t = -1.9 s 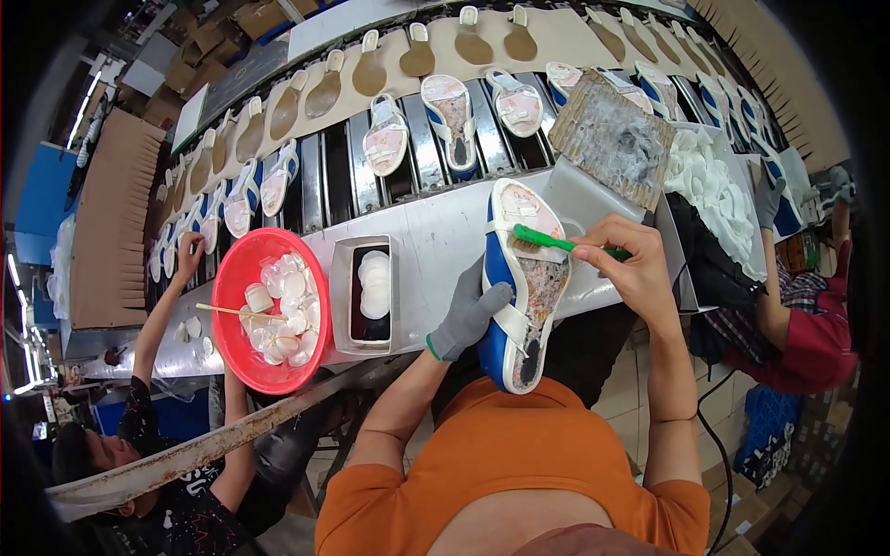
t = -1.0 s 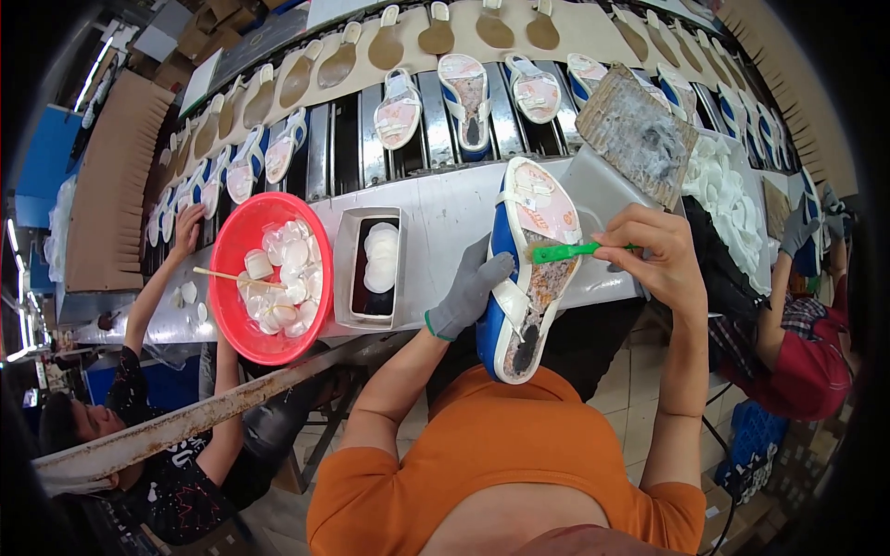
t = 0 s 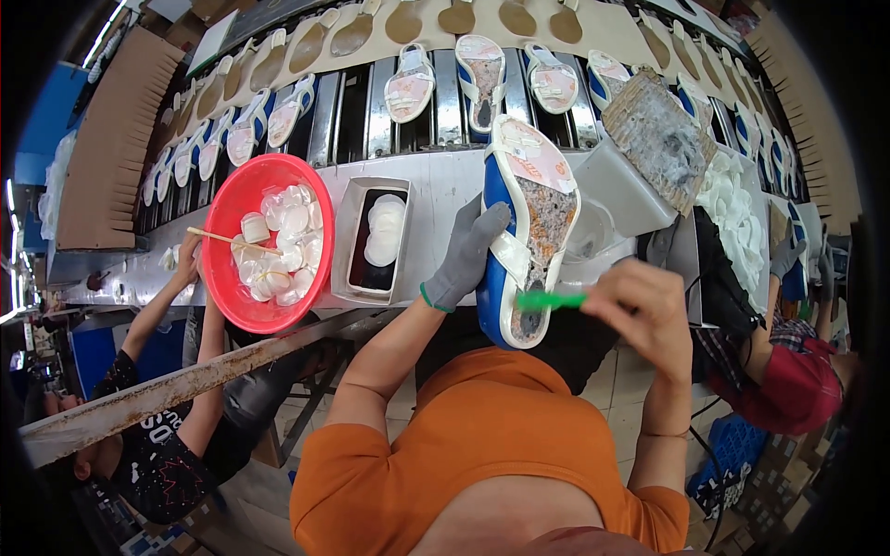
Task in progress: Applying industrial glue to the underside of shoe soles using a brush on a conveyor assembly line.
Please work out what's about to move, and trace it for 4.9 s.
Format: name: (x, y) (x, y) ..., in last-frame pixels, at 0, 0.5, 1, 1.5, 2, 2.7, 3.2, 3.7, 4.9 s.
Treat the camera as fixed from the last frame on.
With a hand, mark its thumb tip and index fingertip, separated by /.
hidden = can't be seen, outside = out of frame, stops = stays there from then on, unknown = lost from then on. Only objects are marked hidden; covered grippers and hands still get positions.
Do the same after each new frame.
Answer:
green glue brush: (565, 300) (567, 276) (574, 271) (563, 305) (527, 292) (522, 230) (548, 215) (529, 205) (709, 130)
blue and white wedge sandal: (528, 232) (520, 230) (518, 229) (513, 233) (500, 261) (503, 260) (452, 207) (460, 224) (471, 219)
left hand: (500, 205)/(520, 195) (494, 201)/(514, 191) (503, 198)/(515, 188) (501, 193)/(514, 186) (504, 199)/(534, 216) (496, 201)/(531, 204) (409, 205)/(434, 169) (421, 216)/(435, 189) (440, 199)/(447, 180)
right hand: (591, 299)/(600, 289) (591, 294)/(598, 281) (601, 283)/(605, 271) (587, 308)/(588, 291) (554, 285)/(557, 258) (563, 231)/(569, 210) (571, 242)/(580, 235) (562, 212)/(574, 203) (693, 154)/(702, 146)

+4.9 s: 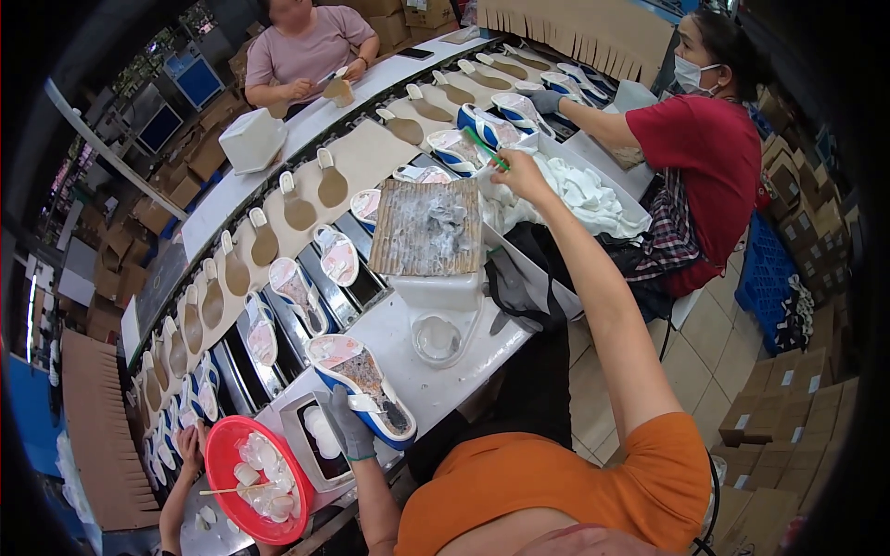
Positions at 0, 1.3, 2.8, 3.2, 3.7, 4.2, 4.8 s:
green glue brush: (487, 150) (560, 139) (414, 244) (400, 274) (404, 353) (387, 353) (396, 396)
blue and white wedge sandal: (362, 389) (354, 382) (354, 382) (354, 382) (377, 383) (384, 389) (386, 385)
white insole strip: hidden hidden (426, 321) (404, 348) (426, 417) (414, 404) (396, 396)
left hand: (337, 388)/(339, 369) (366, 360)/(339, 333) (425, 354)/(429, 352) (404, 380)/(395, 374) (365, 372)/(371, 354) (375, 383)/(379, 351) (375, 386)/(380, 365)
right hand: (492, 181)/(494, 167) (541, 180)/(548, 177) (416, 290)/(418, 285) (400, 309)/(400, 304) (418, 398)/(420, 390) (400, 382)/(401, 369) (415, 415)/(390, 384)

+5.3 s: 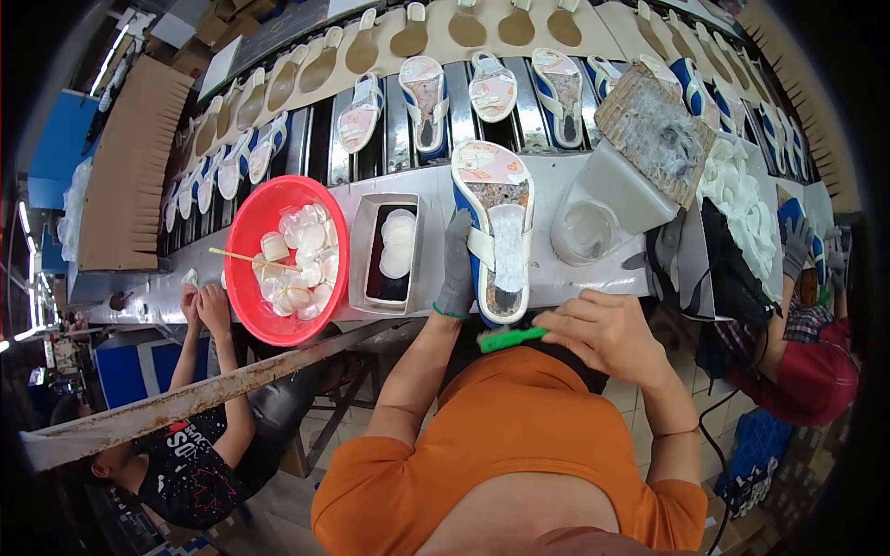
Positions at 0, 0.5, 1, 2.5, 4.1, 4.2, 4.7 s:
green glue brush: (523, 335) (574, 166) (688, 169) (592, 249) (580, 181) (590, 178) (606, 163)
blue and white wedge sandal: (494, 232) (518, 241) (263, 94) (444, 182) (205, 77) (216, 82) (244, 115)
white insole strip: (508, 247) (519, 265) (292, 55) (448, 117) hidden hidden hidden
left hand: (464, 215)/(493, 203) (480, 216)/(499, 194) (312, 73)/(297, 83) (481, 163)/(446, 145) (332, 50)/(297, 71) (285, 62)/(259, 92) (285, 105)/(277, 118)
right hand: (556, 328)/(549, 311) (593, 197)/(595, 184) (684, 203)/(681, 181) (611, 265)/(611, 261) (583, 223)/(579, 209) (595, 216)/(592, 202) (608, 194)/(603, 185)

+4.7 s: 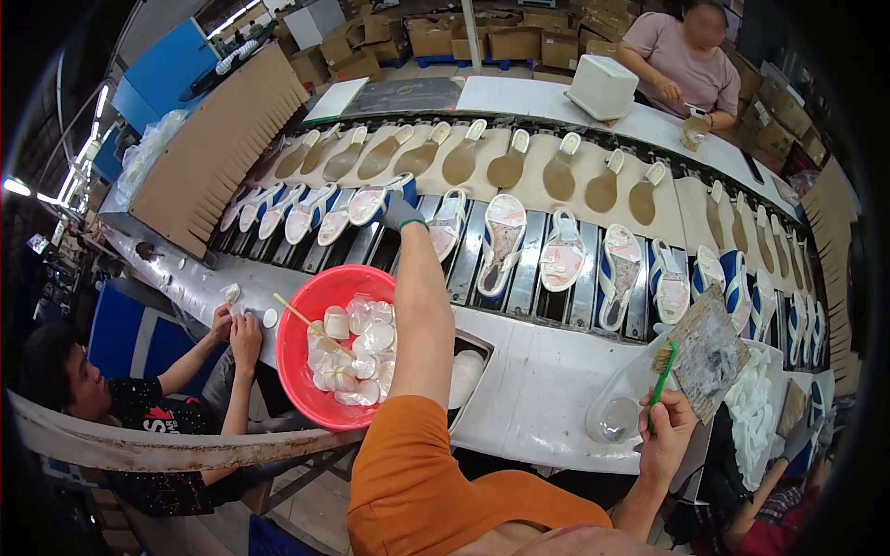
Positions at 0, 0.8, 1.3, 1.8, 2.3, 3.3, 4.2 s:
green glue brush: (662, 378) (441, 247) (433, 257) (559, 323) (591, 365) (626, 433) (563, 455)
blue and white wedge sandal: (380, 202) (371, 212) (372, 213) (450, 281) stops
blue and white wedge sandal: (499, 245) (499, 245) (499, 245) (493, 233) (507, 225) (520, 415) hidden
left hand: (395, 184)/(380, 191) (404, 199)/(406, 235) (398, 196)/(403, 234) (514, 242)/(468, 199) (498, 232)/(435, 170) (529, 426)/(523, 388) unknown
right hand: (654, 404)/(653, 394) (465, 260)/(452, 249) (461, 271)/(449, 261) (567, 362)/(566, 339) (583, 365)/(548, 364) (632, 454)/(637, 445) (575, 466)/(577, 456)

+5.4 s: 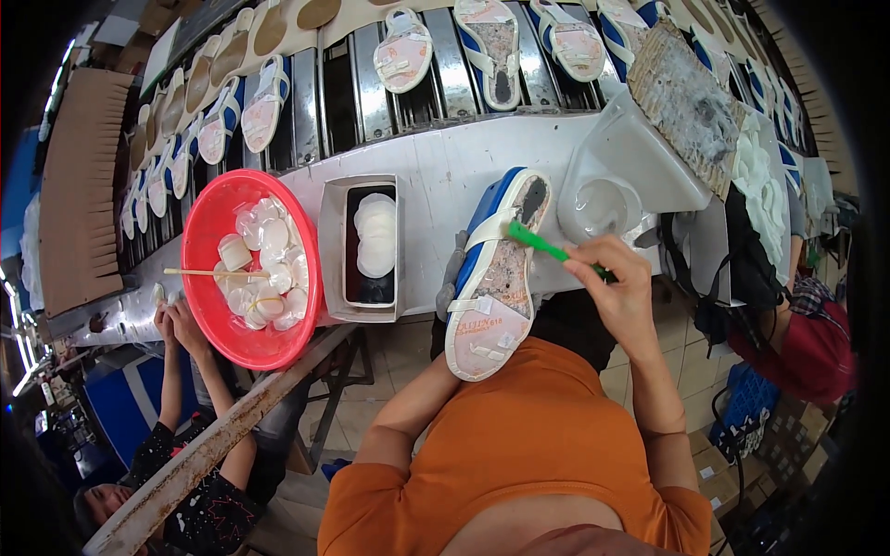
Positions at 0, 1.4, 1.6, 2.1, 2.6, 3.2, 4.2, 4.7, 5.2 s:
green glue brush: (551, 250) (542, 289) (550, 272) (529, 314) (542, 290) (525, 283) (532, 306) (611, 226) (646, 255)
blue and white wedge sandal: hidden hidden hidden hidden hidden hidden (454, 202) (465, 232) (516, 236)
right hand: (573, 257)/(576, 249) (560, 300)/(559, 286) (570, 293)/(571, 276) (562, 316)/(565, 304) (566, 316)/(570, 299) (547, 338)/(552, 329) (577, 298)/(580, 290) (629, 247)/(637, 243) (660, 272)/(657, 258)

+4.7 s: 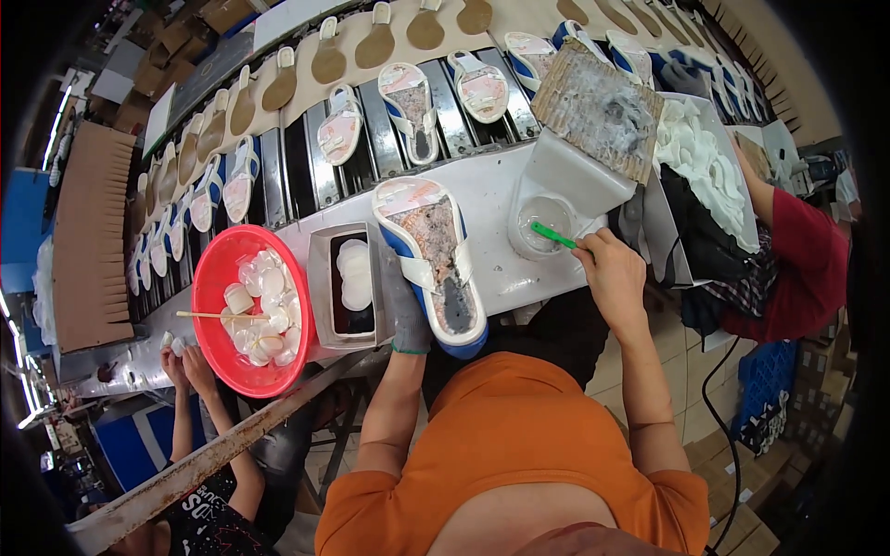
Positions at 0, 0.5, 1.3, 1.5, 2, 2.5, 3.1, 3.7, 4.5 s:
green glue brush: (559, 238) (578, 250) (555, 189) (561, 207) (550, 184) (555, 190) (561, 226) (552, 267) (523, 222)
blue and white wedge sandal: (430, 264) (467, 258) (519, 261) (518, 264) (517, 262) (517, 263) (511, 264) (497, 253) (487, 245)
left hand: (384, 254)/(408, 229) (429, 246)/(462, 230) (505, 283)/(504, 236) (502, 282)/(502, 236) (498, 280)/(501, 234) (498, 281)/(503, 235) (481, 263)/(498, 228) (462, 243)/(485, 222) (440, 233)/(475, 227)
right hand: (579, 252)/(586, 247) (594, 261)/(591, 251) (580, 204)/(586, 198) (582, 218)/(591, 207) (577, 202)/(585, 194) (582, 205)/(588, 193) (587, 231)/(596, 216) (583, 271)/(590, 257) (549, 239)/(556, 228)

